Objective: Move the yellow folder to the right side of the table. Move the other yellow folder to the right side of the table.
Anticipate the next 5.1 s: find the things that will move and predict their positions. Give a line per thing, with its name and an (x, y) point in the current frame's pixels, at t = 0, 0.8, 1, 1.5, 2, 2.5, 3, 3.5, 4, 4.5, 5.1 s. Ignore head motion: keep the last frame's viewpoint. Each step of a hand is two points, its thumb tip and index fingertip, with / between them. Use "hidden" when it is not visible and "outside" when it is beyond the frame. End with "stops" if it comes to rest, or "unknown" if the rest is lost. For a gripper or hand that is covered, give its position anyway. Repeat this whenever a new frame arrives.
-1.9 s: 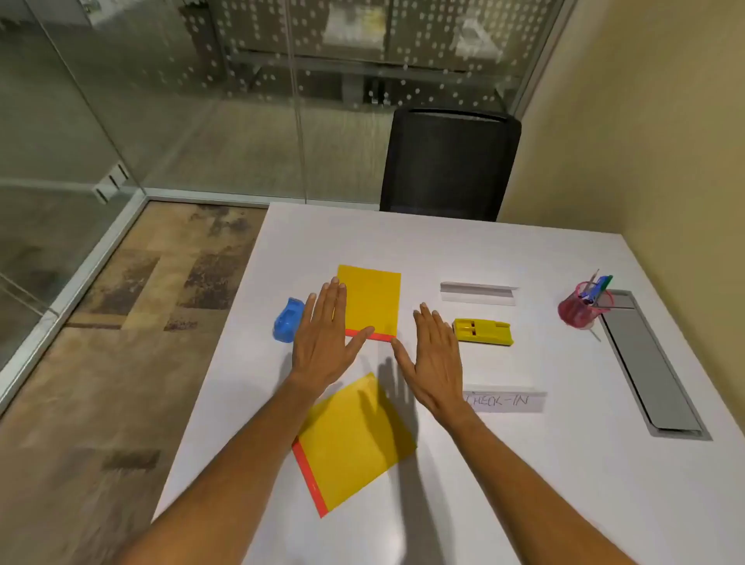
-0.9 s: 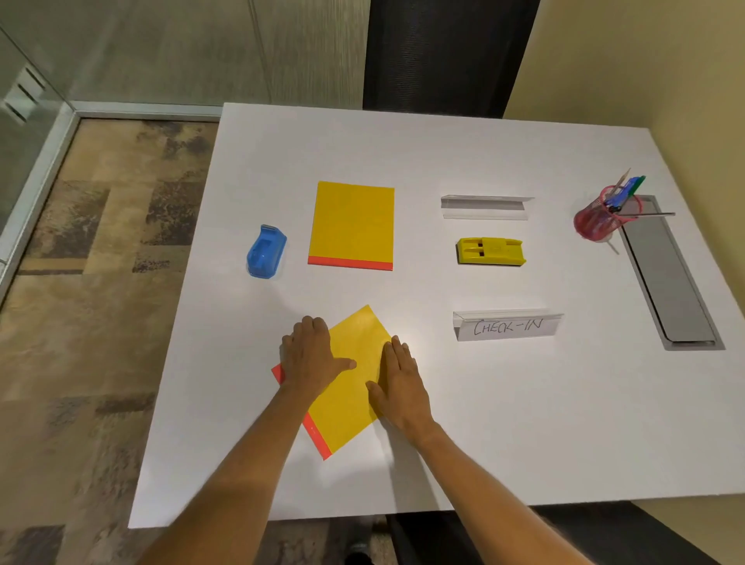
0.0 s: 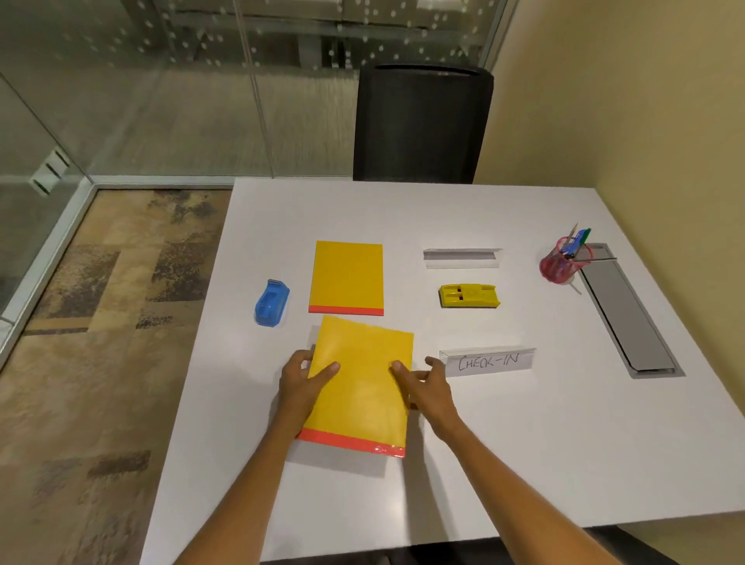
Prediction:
yellow folder with red strip: (359, 386) (503, 340) (562, 338) (672, 355) (676, 379) (665, 401) (658, 405) (671, 406) (676, 392) stops
left hand: (338, 364)/(322, 357) (485, 339)/(456, 315) (552, 337)/(526, 315) (675, 353)/(643, 330) (685, 387)/(667, 365) (687, 396)/(672, 383) (699, 408)/(677, 395) (714, 380)/(685, 347) (723, 342)/(693, 303) (637, 328)/(606, 284) (460, 312)/(416, 260)
right hand: (396, 364)/(422, 357) (548, 336)/(558, 310) (613, 336)/(619, 311) (733, 352)/(733, 331) (737, 382)/(741, 370) (722, 398)/(733, 391) (723, 400)/(734, 393) (738, 379)/outside (744, 340)/outside (659, 325)/(685, 291) (488, 315)/(521, 271)

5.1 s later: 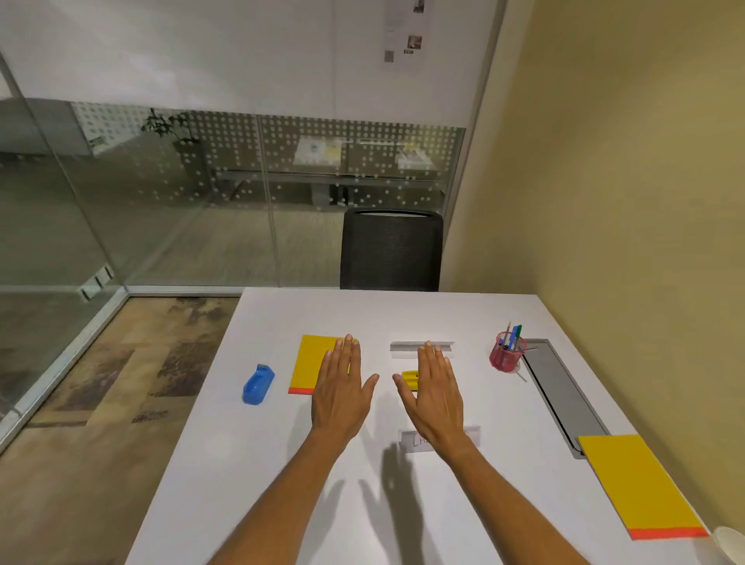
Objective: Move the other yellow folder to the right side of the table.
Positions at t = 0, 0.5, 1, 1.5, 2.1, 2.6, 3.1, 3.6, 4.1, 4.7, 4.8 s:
yellow folder with red strip: (312, 362) (312, 362) (312, 362) (312, 362) (327, 376) (336, 375) (386, 362) (518, 397) (602, 447) (620, 485) (618, 488)
left hand: (378, 373)/(351, 338) (327, 381)/(303, 350) (304, 373)/(291, 370) (309, 375)/(295, 361) (305, 370)/(290, 364) (314, 363)/(308, 360) (371, 361)/(364, 355) (515, 398)/(513, 395) (604, 449)/(598, 441) (621, 485)/(627, 473) (622, 488)/(626, 476)
right hand: (398, 376)/(424, 346) (356, 386)/(380, 356) (329, 375)/(352, 356) (326, 376)/(345, 363) (336, 368)/(350, 371) (346, 362)/(359, 356) (410, 357)/(420, 350) (561, 396)/(569, 387) (657, 451)/(665, 441) (667, 483)/(695, 474) (667, 487)/(697, 476)

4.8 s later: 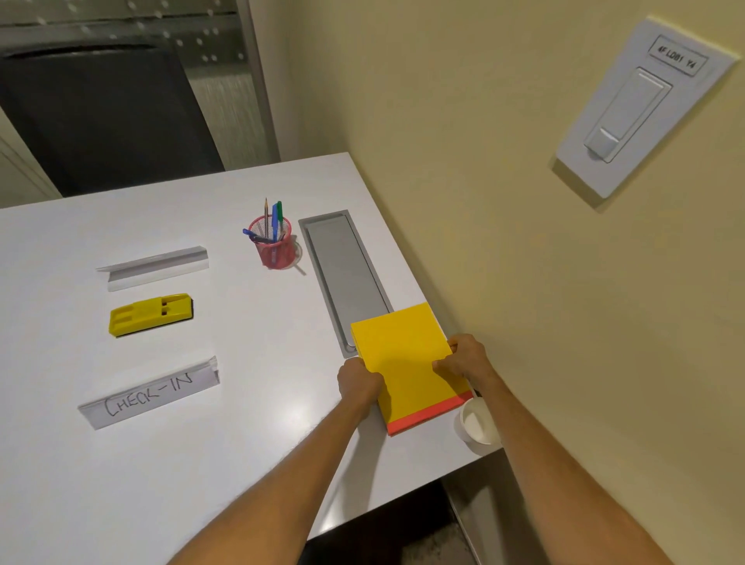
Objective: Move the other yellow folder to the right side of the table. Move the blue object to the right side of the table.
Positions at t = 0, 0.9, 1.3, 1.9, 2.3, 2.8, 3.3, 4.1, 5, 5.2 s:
blue tape dispenser: outside outside outside outside outside outside outside outside (17, 347) (104, 328)
left hand: (376, 385)/(374, 374) (378, 391)/(377, 384) (378, 394)/(377, 387) (368, 356)/(352, 335) (307, 333)/(281, 301) (102, 352)/(66, 321) outside outside outside (4, 380)/outside
right hand: (432, 365)/(455, 348) (433, 367)/(448, 348) (428, 369)/(451, 343) (409, 345)/(435, 321) (332, 322)/(357, 291) (127, 334)/(165, 291) outside outside (0, 341)/outside (95, 320)/(87, 315)

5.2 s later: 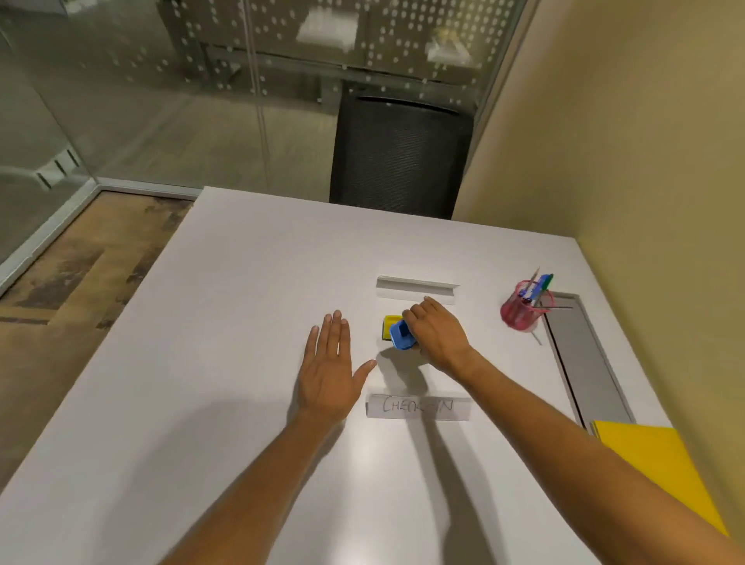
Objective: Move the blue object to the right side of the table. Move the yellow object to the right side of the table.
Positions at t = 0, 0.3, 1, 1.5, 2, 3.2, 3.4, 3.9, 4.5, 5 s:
blue tape dispenser: (404, 334) (499, 349) (639, 391) (638, 405) (637, 404) (658, 400) stops
yellow plastic block: (390, 326) (390, 326) (390, 326) (390, 326) (390, 326) (413, 329) (412, 330) (549, 348) (632, 361) (631, 369)
left hand: (371, 358)/(340, 322) (474, 379)/(437, 340) (551, 462)/(512, 414) (547, 463)/(513, 416) (546, 461)/(512, 415) (545, 454)/(513, 417) (541, 465)/(510, 421) (544, 462)/(509, 414) stops
right hand: (424, 331)/(413, 323) (524, 349)/(513, 337) (650, 402)/(644, 378) (648, 413)/(642, 392) (644, 416)/(637, 392) (425, 350)/(423, 317) (422, 343)/(422, 317) (561, 364)/(554, 335) (634, 380)/(627, 353) (631, 386)/(622, 358)

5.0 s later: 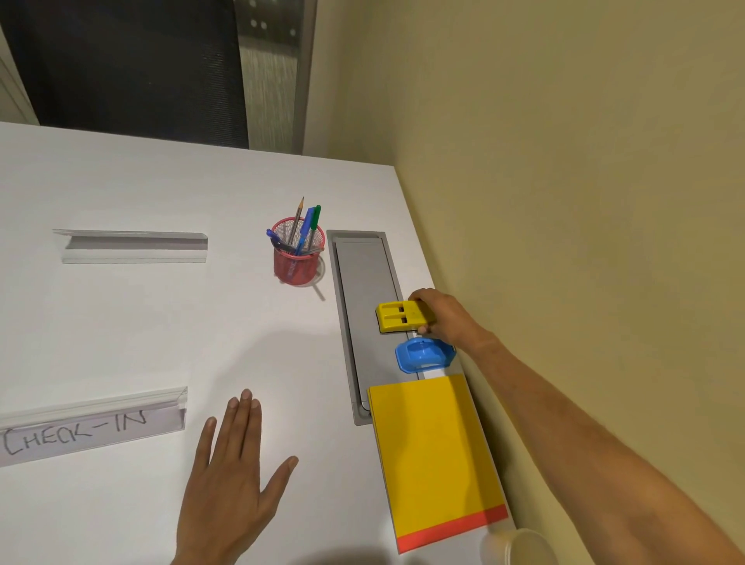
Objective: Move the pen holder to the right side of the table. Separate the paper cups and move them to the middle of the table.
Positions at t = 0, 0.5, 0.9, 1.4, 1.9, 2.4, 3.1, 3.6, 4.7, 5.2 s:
pink mesh pen holder with pens: (297, 253) (297, 253) (298, 252) (297, 252) (317, 245) (416, 258) (421, 269) stops
white paper cup: (531, 550) (531, 550) (531, 550) (531, 550) (531, 550) (531, 550) (531, 550) (531, 550) (504, 525) (496, 516)
white paper cup: (506, 550) (506, 550) (506, 550) (506, 550) (506, 550) (506, 550) (506, 550) (506, 550) (495, 534) (486, 528)
left hand: (286, 460)/(251, 404) (287, 461)/(253, 406) (289, 460)/(253, 405) (289, 458)/(253, 405) (289, 459)/(253, 405) (288, 462)/(252, 408) (288, 462)/(254, 406) (290, 464)/(254, 407) outside/(270, 456) outside/(265, 468)
right hand: (420, 334)/(412, 303) (375, 291)/(396, 246) (285, 273)/(316, 212) (283, 266)/(305, 247) (308, 247)/(329, 235) (406, 258)/(424, 255) (415, 273)/(432, 264) (427, 290)/(466, 258) outside/(541, 513) outside/(537, 528)

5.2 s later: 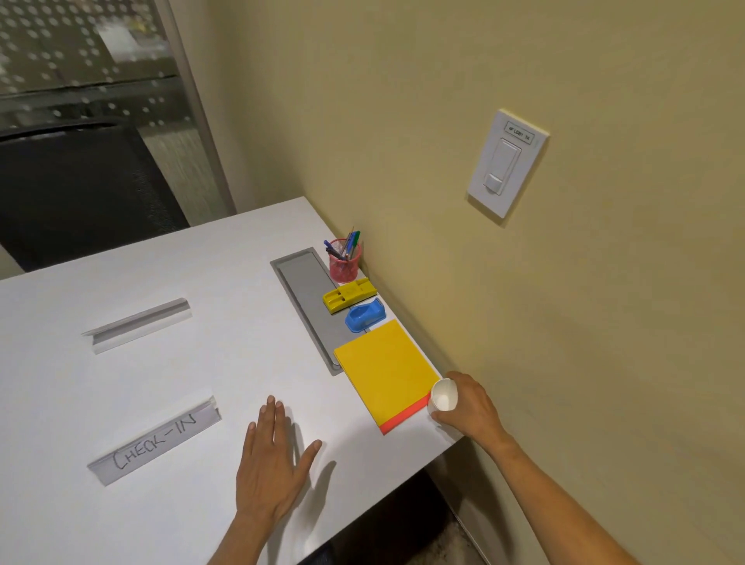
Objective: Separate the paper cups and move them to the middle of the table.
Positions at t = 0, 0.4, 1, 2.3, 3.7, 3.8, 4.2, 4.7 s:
white paper cup: (443, 395) (348, 378) (94, 446) outside (116, 460) (114, 462) (103, 466) (135, 382)
white paper cup: (436, 402) (342, 387) (76, 464) outside outside outside outside outside
left hand: (314, 440)/(273, 403) (266, 439)/(224, 401) (58, 499)/(0, 468) outside outside outside outside outside
right hand: (430, 416)/(447, 378) (328, 406)/(344, 357) (34, 505)/(66, 430) outside (15, 510)/(70, 451) (15, 511)/(71, 453) (5, 516)/(62, 453) (62, 414)/(107, 365)

